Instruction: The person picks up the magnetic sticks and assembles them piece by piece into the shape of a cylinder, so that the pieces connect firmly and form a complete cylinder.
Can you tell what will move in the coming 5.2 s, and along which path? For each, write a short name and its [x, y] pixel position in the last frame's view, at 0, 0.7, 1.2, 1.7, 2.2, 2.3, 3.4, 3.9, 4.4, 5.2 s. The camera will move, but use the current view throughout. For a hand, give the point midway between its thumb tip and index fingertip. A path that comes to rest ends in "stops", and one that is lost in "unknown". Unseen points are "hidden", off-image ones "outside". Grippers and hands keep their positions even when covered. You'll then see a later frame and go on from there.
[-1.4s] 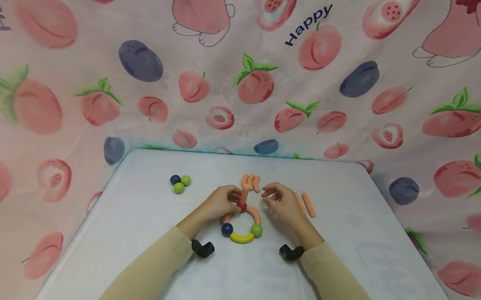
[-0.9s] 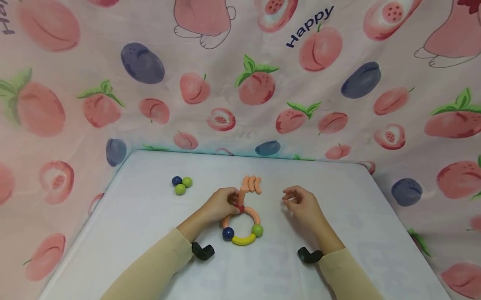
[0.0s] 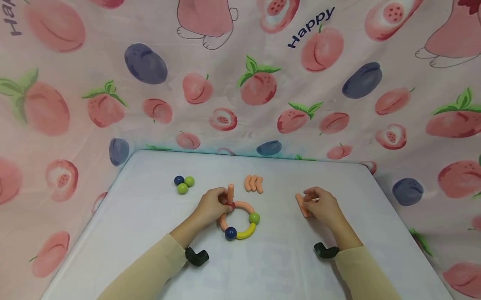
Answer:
straight peach magnetic stick: [302, 206] [293, 205] [286, 197] [272, 196] [256, 196] [256, 196] [253, 196] [250, 191] [247, 188] [247, 188]
right hand: [305, 198] [294, 204] [285, 194] [271, 192] [258, 193] [257, 194] [254, 196] [271, 195] [297, 195] [309, 202]

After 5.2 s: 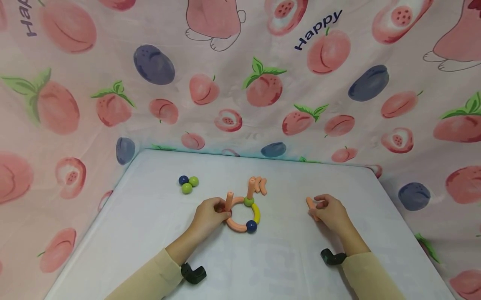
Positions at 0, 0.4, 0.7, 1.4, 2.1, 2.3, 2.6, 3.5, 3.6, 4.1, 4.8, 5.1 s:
straight peach magnetic stick: [312, 207] [307, 205] [299, 203] [270, 209] [260, 214] [260, 215] [261, 214] [263, 210] [264, 210] [266, 208] [269, 205] [269, 205]
green magnetic ball: [187, 188] [187, 188] [187, 188] [187, 188] [187, 188] [187, 188] [187, 188] [187, 188] [188, 188] [187, 187] [205, 184] [223, 182]
left hand: [232, 210] [232, 211] [231, 210] [231, 215] [231, 219] [231, 219] [231, 222] [195, 190] [192, 188] [190, 184] [208, 180] [225, 178]
right hand: [313, 205] [307, 205] [299, 201] [269, 209] [259, 215] [259, 215] [260, 214] [263, 211] [264, 210] [267, 208] [268, 205] [269, 205]

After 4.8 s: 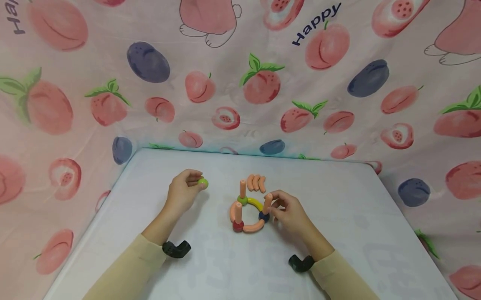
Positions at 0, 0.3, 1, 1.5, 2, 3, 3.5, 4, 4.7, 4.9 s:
green magnetic ball: [203, 183] [221, 181] [242, 177] stops
dark blue magnetic ball: [182, 179] [182, 179] [182, 179] [182, 179] [182, 179] [182, 179] [182, 179] [181, 180] [198, 176] [210, 180]
left hand: [206, 179] [223, 177] [246, 174] [249, 174] [247, 174] [191, 172] [184, 175] [185, 177] [201, 174] [213, 178]

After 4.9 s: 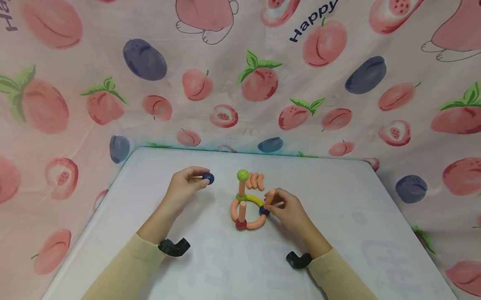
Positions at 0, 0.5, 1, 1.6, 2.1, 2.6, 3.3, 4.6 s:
ring of magnetic sticks and balls: [249, 212] [249, 212] [248, 212] [250, 212] [249, 215] [244, 216] [237, 217] [235, 217]
straight peach magnetic stick: [242, 187] [242, 186] [242, 186] [244, 186] [247, 186] [248, 188] [249, 194] [248, 195]
straight peach magnetic stick: [269, 199] [269, 198] [269, 199] [269, 201] [268, 207] [262, 214] [246, 224] [242, 224]
green magnetic ball: [243, 175] [243, 175] [242, 175] [245, 175] [248, 174] [250, 175] [250, 180] [251, 181]
dark blue magnetic ball: [208, 178] [235, 193] [242, 201] [244, 202] [243, 200] [234, 194] [225, 186] [222, 186]
left hand: [211, 176] [237, 189] [246, 199] [247, 201] [247, 198] [239, 192] [229, 184] [226, 183]
right hand: [266, 201] [266, 201] [266, 202] [266, 204] [266, 210] [258, 219] [245, 227] [253, 215]

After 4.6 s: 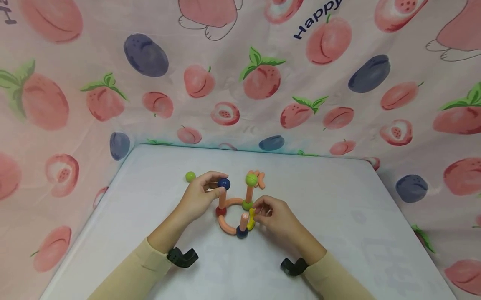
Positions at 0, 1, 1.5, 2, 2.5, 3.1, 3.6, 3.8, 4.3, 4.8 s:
curved peach magnetic stick: [262, 180] [261, 180] [262, 180] [262, 179] [265, 172] [258, 161] [245, 161] [240, 163] [239, 167] [240, 169]
right hand: [255, 213] [263, 181] [265, 181] [263, 181] [267, 170] [258, 157] [245, 158] [241, 160] [239, 163] [239, 166]

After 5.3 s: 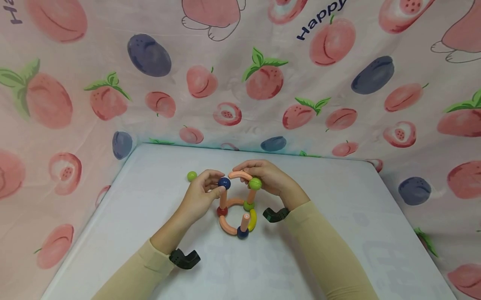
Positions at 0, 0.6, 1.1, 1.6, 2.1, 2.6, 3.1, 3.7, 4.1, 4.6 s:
straight peach magnetic stick: [252, 196] [252, 196] [252, 196] [252, 196] [252, 196] [252, 196] [252, 195] [252, 195] [257, 197] [264, 201]
green magnetic ball: [255, 184] [255, 184] [255, 184] [255, 184] [255, 184] [255, 184] [255, 183] [256, 183] [262, 185] [270, 189]
dark blue magnetic ball: [224, 183] [224, 184] [223, 184] [223, 185] [223, 184] [223, 184] [223, 183] [225, 184] [230, 181] [239, 179]
curved peach magnetic stick: [240, 174] [240, 176] [238, 177] [238, 177] [239, 176] [239, 176] [239, 176] [240, 176] [247, 176] [257, 177]
left hand: [226, 181] [227, 182] [227, 182] [226, 183] [227, 183] [220, 175] [190, 167] [196, 175] [202, 176] [202, 177]
right hand: [240, 171] [240, 170] [239, 175] [238, 174] [245, 169] [257, 186] [251, 197] [250, 200] [256, 203] [263, 207]

